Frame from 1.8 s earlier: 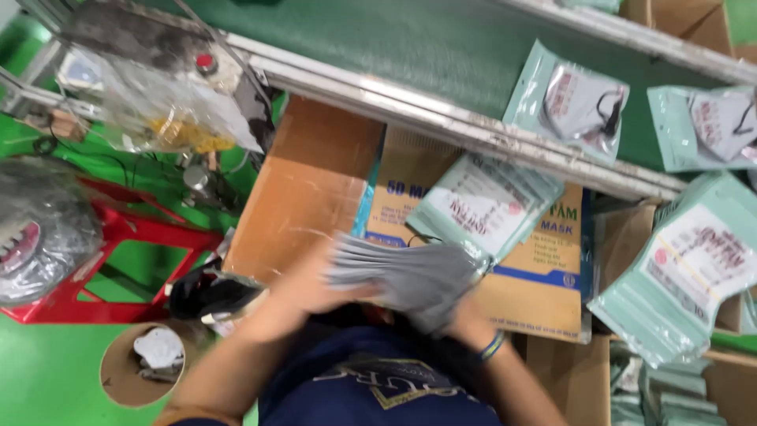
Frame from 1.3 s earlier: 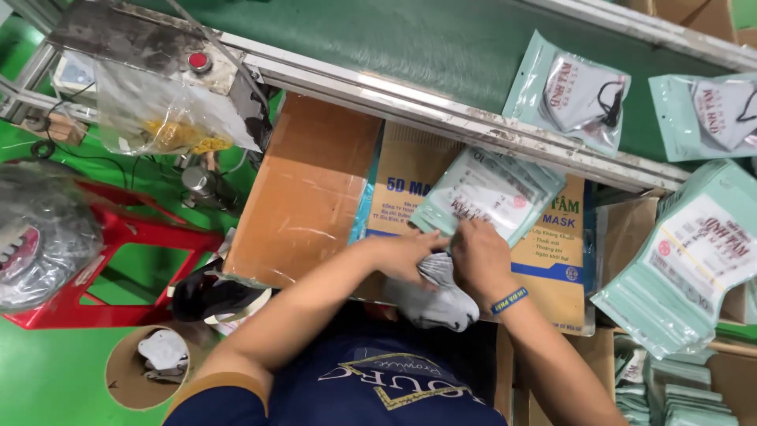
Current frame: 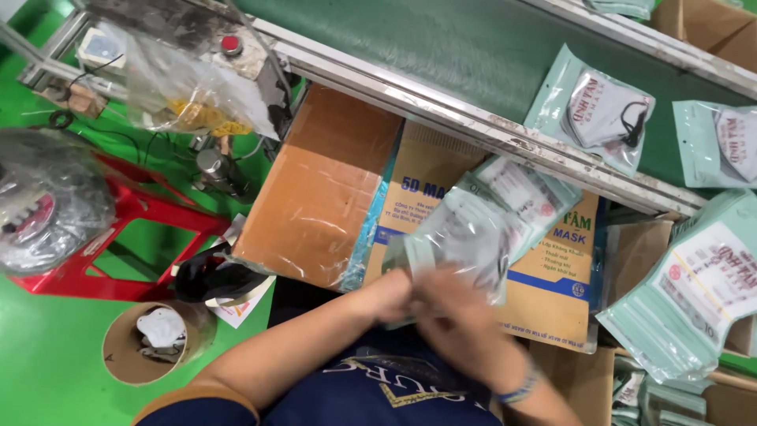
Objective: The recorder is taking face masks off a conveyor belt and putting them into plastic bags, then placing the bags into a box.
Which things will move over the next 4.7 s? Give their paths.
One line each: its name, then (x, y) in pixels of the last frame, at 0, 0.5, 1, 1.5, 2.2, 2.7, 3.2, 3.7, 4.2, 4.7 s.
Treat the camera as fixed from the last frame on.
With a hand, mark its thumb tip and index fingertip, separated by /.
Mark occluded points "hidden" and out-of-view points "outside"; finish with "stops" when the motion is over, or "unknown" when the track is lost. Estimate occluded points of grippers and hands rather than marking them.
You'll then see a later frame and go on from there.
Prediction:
stack of grey face masks: (461, 246) (463, 295) (459, 319) (626, 102) stops
stack of grey face masks: hidden hidden hidden outside outside (495, 87) (420, 244) (396, 305) (382, 296) (373, 238)
mint green printed plastic bag: (459, 246) (464, 285) (458, 313) (612, 110) stops
left hand: (443, 278)/(458, 268) (458, 264)/(456, 216) (454, 283)/(440, 274) (495, 195)/(497, 140) (387, 10)/outside (472, 103)/(456, 34) (415, 238)/(416, 175) (372, 283)/(380, 247) (364, 293)/(372, 278) (360, 253)/(375, 200)
right hand: (419, 312)/(417, 278) (484, 265)/(481, 256) (506, 283)/(503, 275) (549, 276)/(603, 256) (523, 247)/(539, 229) (439, 209)/(507, 151) (440, 261)/(434, 240) (469, 295)/(427, 278) (424, 324)/(416, 308) (384, 264)/(408, 194)

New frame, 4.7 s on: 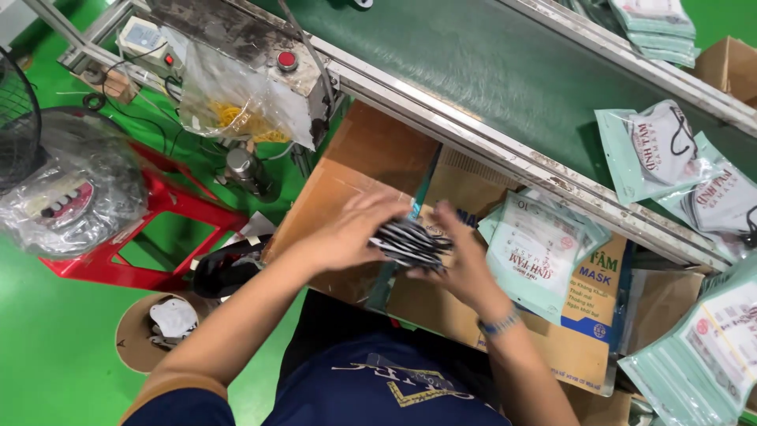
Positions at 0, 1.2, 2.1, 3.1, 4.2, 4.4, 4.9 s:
stack of grey face masks: (410, 244) (474, 273) (448, 334) (460, 336) (503, 332) (489, 337) (487, 357)
mint green printed plastic bag: (535, 254) (535, 254) (504, 254) (466, 331) (510, 321) (497, 328) (493, 345)
left hand: (387, 258)/(408, 208) (444, 293)/(451, 259) (428, 317)/(466, 299) (436, 351)/(451, 342) (474, 292)/(472, 284) (487, 302)/(484, 295) (468, 311)/(466, 302)
right hand: (411, 271)/(441, 206) (437, 324)/(445, 285) (492, 272)/(483, 259) (452, 327)/(463, 289) (554, 323)/(548, 309) (531, 331)/(526, 319) (539, 349)/(536, 333)

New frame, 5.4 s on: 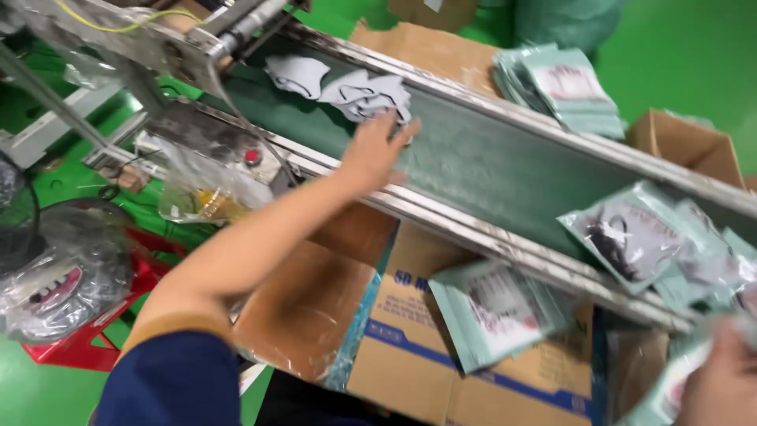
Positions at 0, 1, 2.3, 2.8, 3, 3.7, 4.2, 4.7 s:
stack of grey face masks: (369, 97) (454, 302) (380, 328) (399, 342) (393, 348) (333, 305) (403, 396) (414, 372)
mint green printed plastic bag: (494, 312) (494, 312) (494, 312) (494, 312) (494, 312) (494, 312) (471, 303) (473, 321)
left hand: (406, 178)/(418, 126) (399, 321)/(406, 234) (357, 349)/(366, 331) (378, 374)/(387, 330) (369, 356)/(377, 285) (325, 336)/(339, 315) (396, 396)/(425, 359) (394, 374)/(417, 357)

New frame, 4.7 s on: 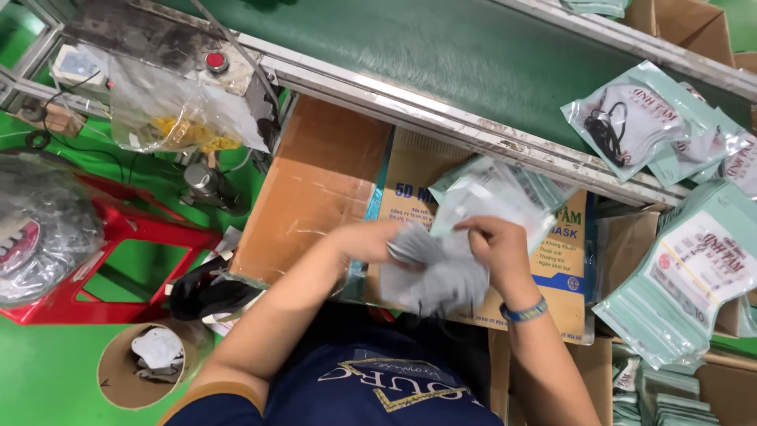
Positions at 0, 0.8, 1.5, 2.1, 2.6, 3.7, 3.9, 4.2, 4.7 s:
stack of grey face masks: (432, 270) (434, 304) (434, 313) (478, 346) (483, 313) (644, 89) stops
stack of grey face masks: hidden hidden hidden outside outside outside outside (488, 147) (412, 238)
mint green printed plastic bag: (487, 215) (451, 298) (517, 313) (537, 333) (501, 305) (642, 88) stops
left hand: (416, 274)/(435, 256) (442, 315)/(443, 307) (401, 299)/(410, 286) (427, 314)/(431, 305) (476, 279)/(462, 263) (354, 20)/outside outside (489, 184)/(482, 114) (395, 261)/(402, 206)
right hand: (477, 225)/(465, 220) (430, 308)/(433, 273) (454, 309)/(452, 296) (516, 325)/(509, 312) (521, 287)/(517, 280) (607, 235)/(600, 223) (549, 197)/(554, 184) (465, 207)/(502, 165) (415, 291)/(433, 226)

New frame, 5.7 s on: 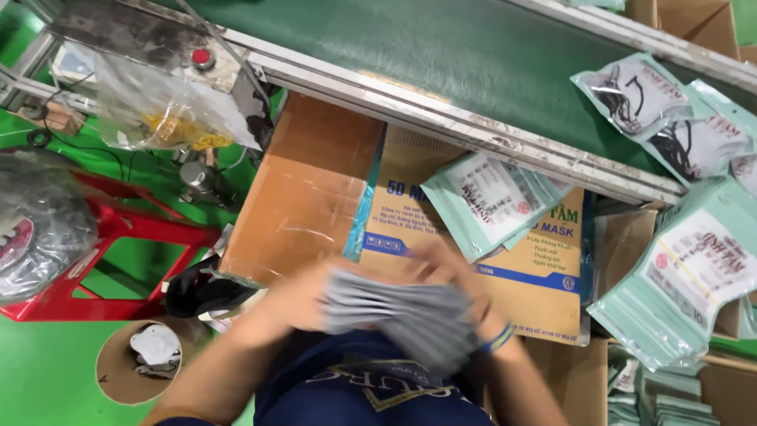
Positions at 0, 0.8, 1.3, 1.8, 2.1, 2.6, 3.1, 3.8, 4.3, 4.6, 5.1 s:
stack of grey face masks: (402, 317) (415, 297) (401, 241) (463, 242) (460, 331) (451, 315) (457, 328) (683, 102) stops
stack of grey face masks: hidden hidden hidden hidden outside outside outside outside outside outside (440, 222)
mint green printed plastic bag: (487, 204) (473, 193) (492, 233) (454, 241) (457, 325) (452, 304) (453, 317) (691, 103) stops
left hand: (366, 309)/(383, 277) (408, 288)/(427, 265) (390, 236)/(407, 222) (401, 261)/(415, 255) (435, 334)/(443, 317) (437, 294)/(438, 284) (399, 304)/(399, 299) (423, 201)/(425, 175) (332, 20)/outside (379, 16)/outside (410, 234)/(418, 162)
right hand: (427, 264)/(432, 240) (453, 219)/(445, 204) (436, 239)/(443, 215) (412, 275)/(417, 242) (439, 318)/(441, 278) (465, 290)/(458, 284) (486, 310)/(477, 294) (662, 200)/(746, 187) (547, 236)/(558, 217) (462, 210)/(475, 184) (436, 253)/(446, 227)

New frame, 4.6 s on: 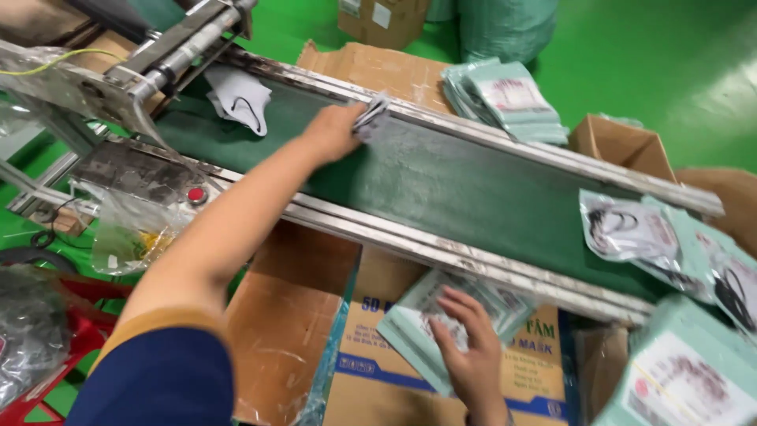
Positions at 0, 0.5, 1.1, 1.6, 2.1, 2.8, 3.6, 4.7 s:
stack of grey face masks: (370, 116) (410, 339) (370, 376) (354, 369) outside (403, 409) (401, 356) outside
mint green printed plastic bag: (432, 325) (432, 325) (432, 325) (432, 325) (432, 325) (442, 309) (425, 350) outside
left hand: (359, 137)/(361, 119) (377, 357)/(385, 283) (360, 380)/(366, 334) (358, 356)/(362, 325) (322, 407)/(336, 370) (398, 397)/(417, 356) (383, 348)/(394, 339) outside/(379, 422)
right hand: (434, 324)/(444, 297) (409, 368)/(419, 339) (373, 379)/(377, 349) (375, 375)/(384, 348) (389, 403)/(392, 377) (433, 330)/(429, 314) (381, 385)/(387, 343) (429, 422)/(427, 414)

